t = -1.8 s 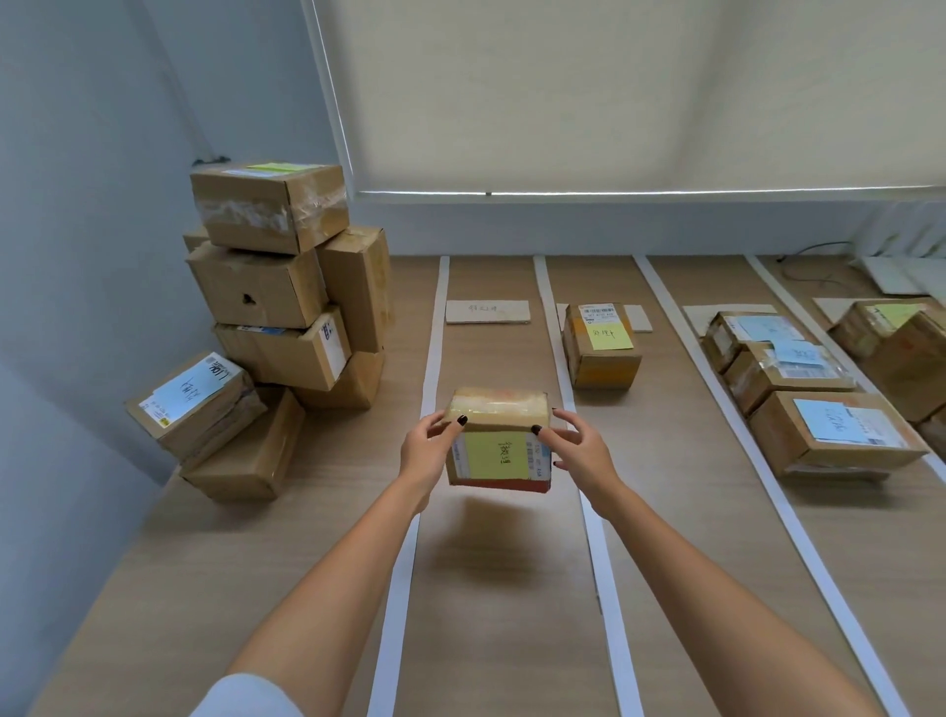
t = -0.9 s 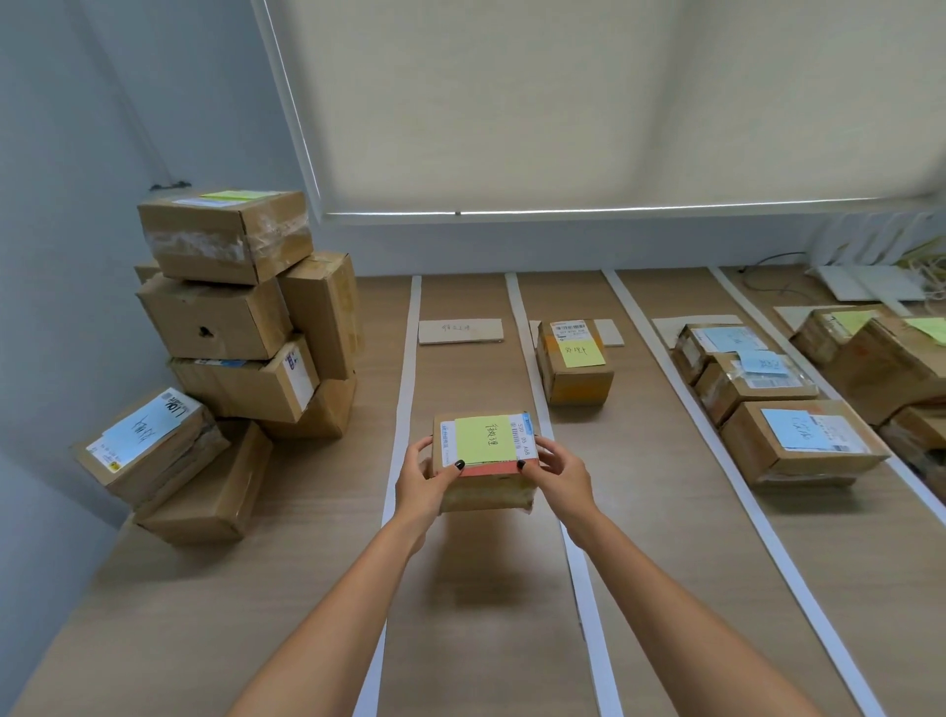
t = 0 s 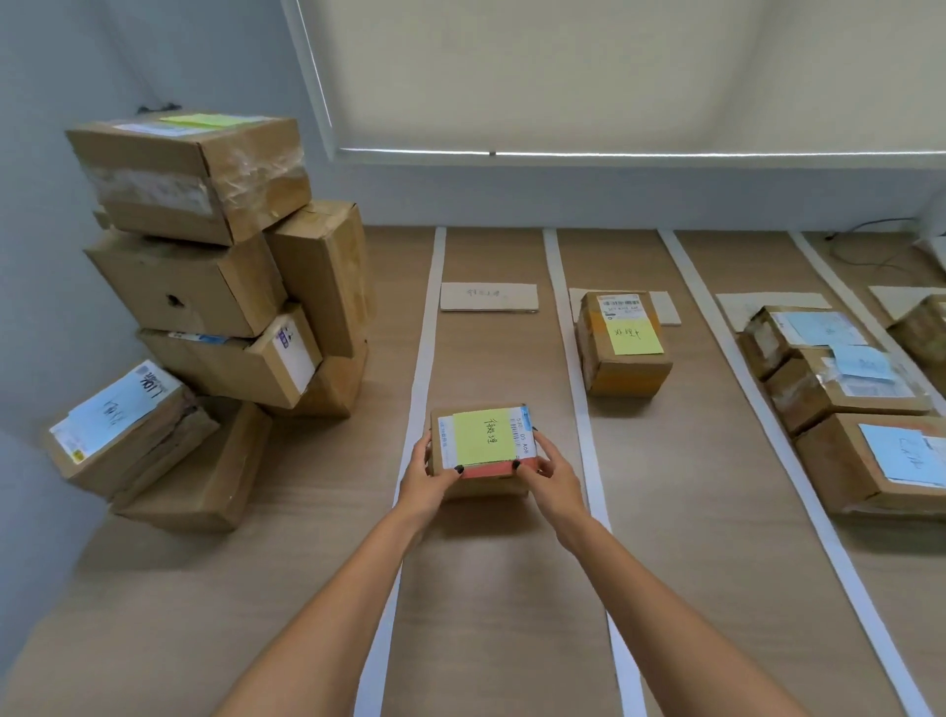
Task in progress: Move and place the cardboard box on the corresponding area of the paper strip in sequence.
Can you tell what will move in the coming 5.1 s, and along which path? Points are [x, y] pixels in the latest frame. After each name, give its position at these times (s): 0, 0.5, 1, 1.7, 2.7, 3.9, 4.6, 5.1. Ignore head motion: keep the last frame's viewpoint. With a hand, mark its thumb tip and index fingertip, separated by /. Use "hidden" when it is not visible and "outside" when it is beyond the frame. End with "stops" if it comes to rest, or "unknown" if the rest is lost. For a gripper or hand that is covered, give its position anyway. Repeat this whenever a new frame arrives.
small box with red stripe and yellow note: [485, 449] [468, 334] [470, 319] [462, 320] stops
taped box with green note and handwritten white label: [192, 176] [192, 176] [192, 176] [192, 176] [257, 188] [584, 270] outside outside
left hand: [458, 470]/[433, 428] [433, 332]/[426, 314] [434, 315]/[422, 304] [414, 406]/[403, 372] [48, 132]/[75, 125] [577, 294]/[524, 258] outside/[930, 409] outside
right hand: [517, 463]/[532, 428] [497, 332]/[504, 322] [506, 309]/[523, 307] [441, 419]/[454, 382] [169, 140]/[233, 105] [704, 274]/[704, 237] outside outside

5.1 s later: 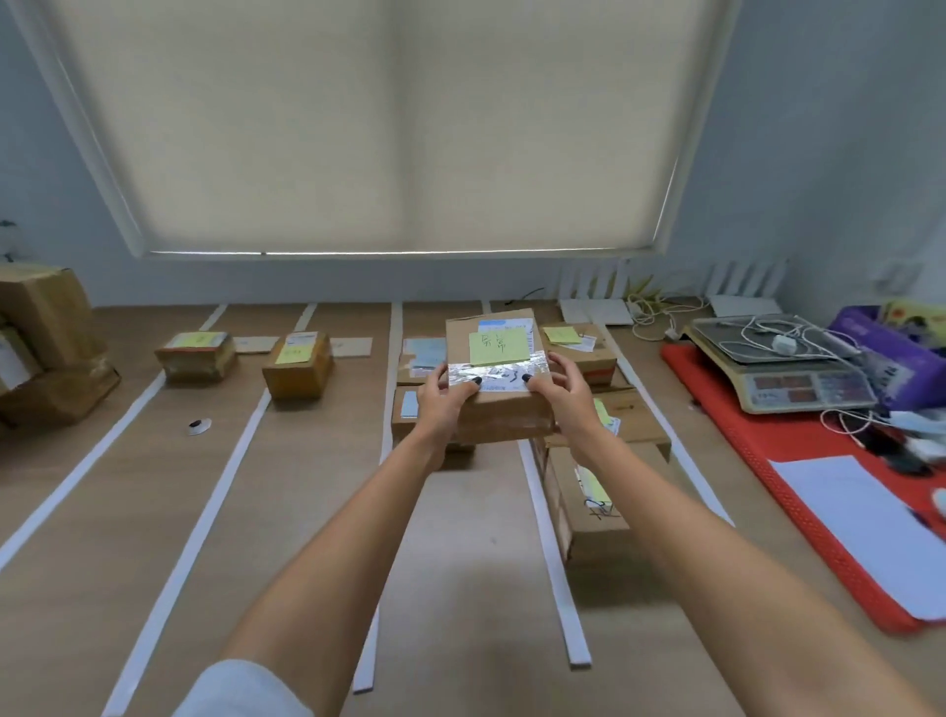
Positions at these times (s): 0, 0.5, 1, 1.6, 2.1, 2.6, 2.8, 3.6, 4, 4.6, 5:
taped box with green note and handwritten white label: [500, 374] [607, 436] [695, 500] [674, 622] [639, 607] [642, 601] [640, 578] stops
left hand: [473, 380]/[448, 362] [586, 427]/[553, 418] [660, 486]/[643, 485] [638, 611]/[613, 603] [607, 604]/[593, 582] [597, 585]/[574, 565] [578, 533]/[554, 514] [271, 369]/[268, 346] [240, 349]/[243, 330] [9, 349]/[24, 331] outside
right hand: [528, 380]/[544, 354] [643, 439]/[651, 414] [736, 485]/[733, 468] [707, 622]/[707, 594] [667, 603]/[672, 576] [670, 579]/[680, 553] [661, 536]/[664, 503] [328, 377]/[348, 347] [273, 359]/[296, 334] [19, 366]/[55, 341] outside

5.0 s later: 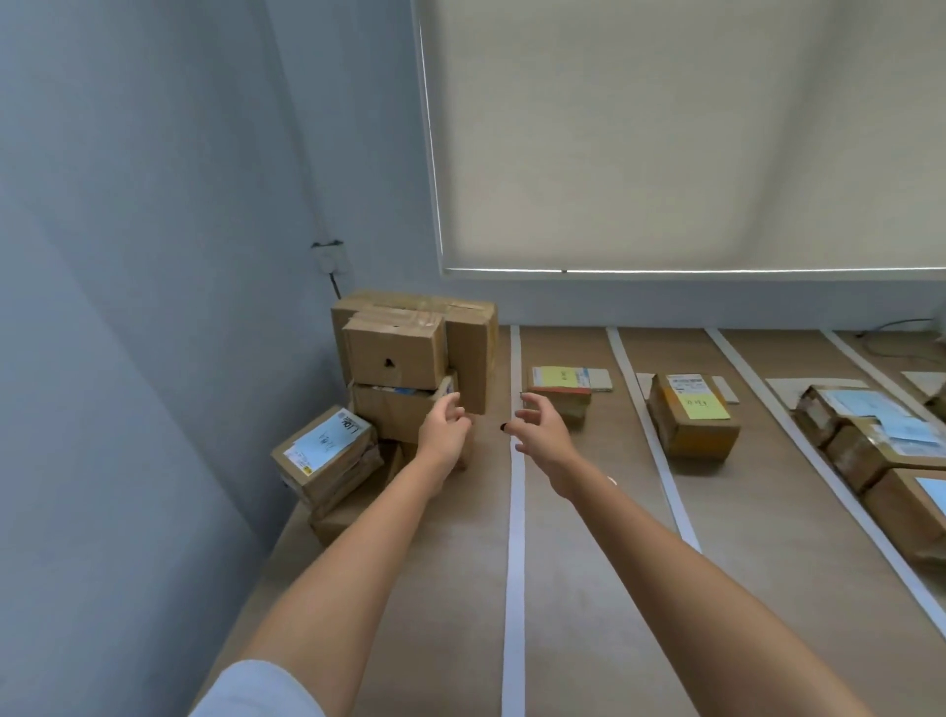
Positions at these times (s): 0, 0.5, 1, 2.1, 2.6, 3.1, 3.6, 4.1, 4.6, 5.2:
box with a hole and blue note: [395, 347] [395, 347] [397, 348] [659, 472] [673, 482] [820, 542] outside outside outside outside
left hand: [463, 416]/[456, 391] [338, 352]/[322, 333] [354, 334]/[351, 324] [626, 471]/[604, 443] [648, 478]/[628, 447] [805, 536]/[780, 522] outside outside [933, 522]/[883, 489] [636, 447]/[619, 408]
right hand: [501, 424]/[518, 395] [424, 357]/[448, 333] [413, 347]/[445, 329] [722, 471]/[737, 458] [740, 480]/[742, 462] [903, 536]/[903, 534] outside outside outside [688, 451]/[699, 426]

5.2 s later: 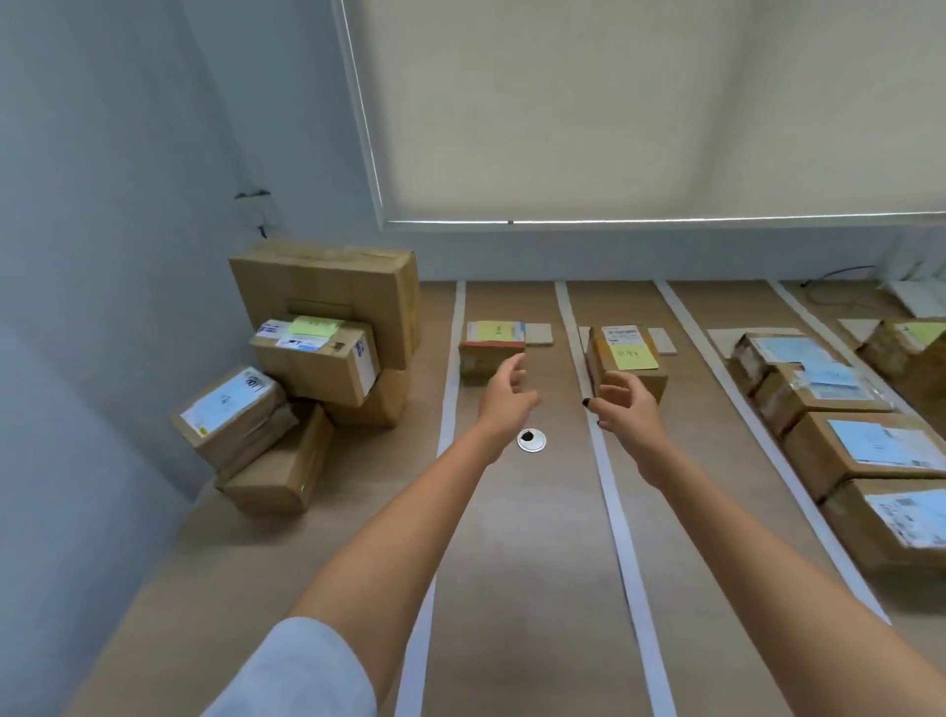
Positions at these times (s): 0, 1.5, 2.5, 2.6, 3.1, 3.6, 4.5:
box with purple label and green note: [315, 359] [331, 367] [336, 389] [336, 391] [339, 387] [345, 375] [538, 421]
small taped box with blue note: [235, 420] [221, 452] [232, 444] [229, 439] [217, 441] stops
left hand: [533, 395]/[521, 356] [229, 433]/[219, 432] [221, 441]/[182, 441] [217, 419]/[185, 407] [272, 370]/[271, 362] [283, 360]/[284, 360] [491, 423]/[490, 414]
right hand: [585, 398]/[602, 372] [264, 398]/[282, 387] [260, 421]/[277, 416] [259, 424]/[277, 419] [294, 426]/[299, 432] [341, 402]/[381, 365] [600, 446]/[601, 427]

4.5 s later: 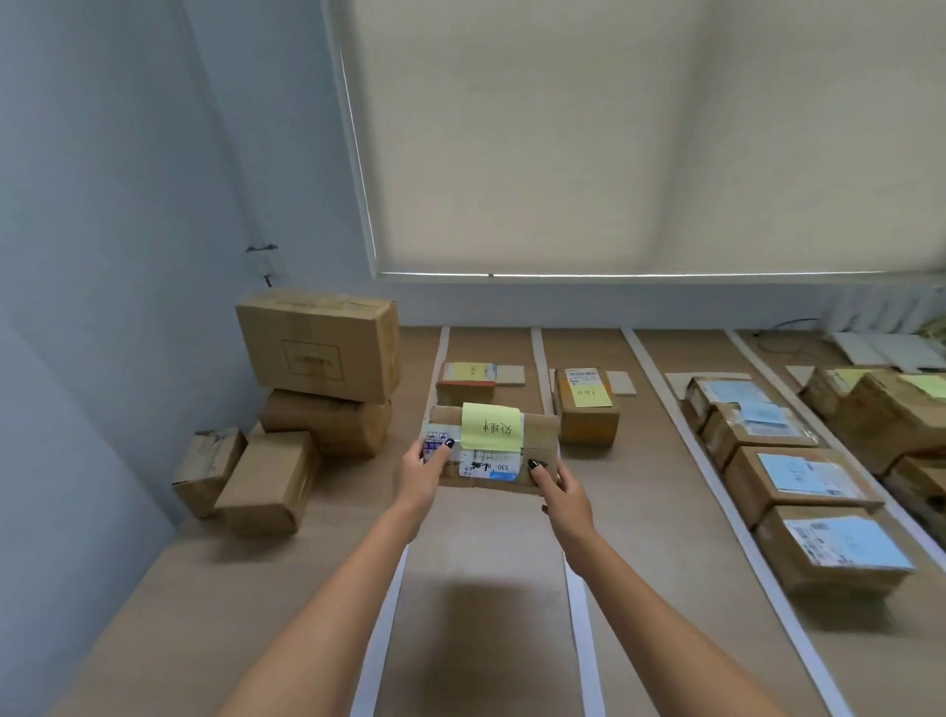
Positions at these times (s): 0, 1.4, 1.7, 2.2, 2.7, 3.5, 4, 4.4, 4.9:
box with purple label and green note: [492, 448] [608, 449] [617, 449] stops
box with scribbled label and yellow note: [268, 482] [268, 482] [268, 482] [268, 482] [268, 482] [268, 482] [268, 476] [275, 460] [315, 476]
left hand: [444, 445]/[445, 439] [582, 438]/[572, 434] [574, 428]/[561, 418] [489, 438]/[481, 412] [300, 436]/[307, 410] [217, 487]/[221, 478] [213, 494]/[219, 479] [220, 422]/[220, 407] [265, 456]/[270, 436]
right hand: [533, 466]/[539, 451] [655, 450]/[657, 436] [673, 440]/[686, 421] [550, 446]/[558, 412] [351, 456]/[371, 426] [272, 482]/[297, 461] [259, 494]/[281, 473] [280, 427]/[315, 400] [332, 424]/[359, 405]

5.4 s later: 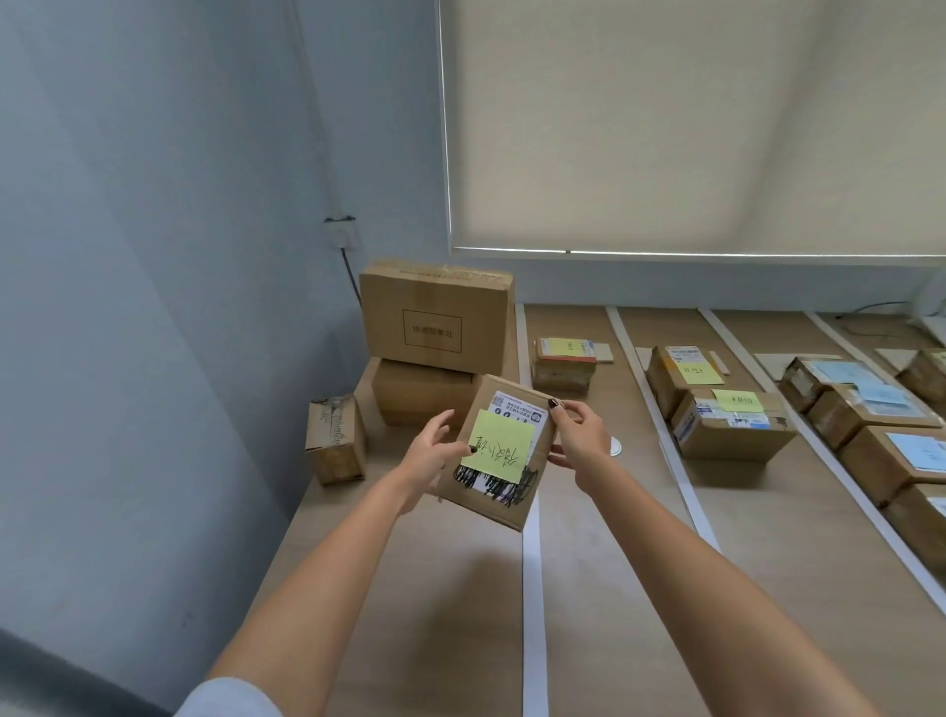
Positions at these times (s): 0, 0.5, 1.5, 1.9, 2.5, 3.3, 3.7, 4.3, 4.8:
box with scribbled label and yellow note: [500, 451] [517, 454] [610, 455] [629, 424] [624, 375] stops
left hand: [470, 447]/[453, 411] [480, 451]/[476, 426] [597, 455]/[580, 434] [620, 428]/[604, 422] [608, 386]/[590, 383] [604, 390]/[595, 373] [552, 390]/[540, 366] [381, 372]/[379, 351] [314, 419]/[305, 407]
right hand: [554, 406]/[553, 405] [544, 443]/[552, 418] [642, 458]/[641, 453] [658, 432]/[662, 424] [645, 394]/[659, 391] [624, 400]/[629, 382] [570, 397]/[572, 374] [405, 404]/[414, 382] [349, 433]/[365, 420]

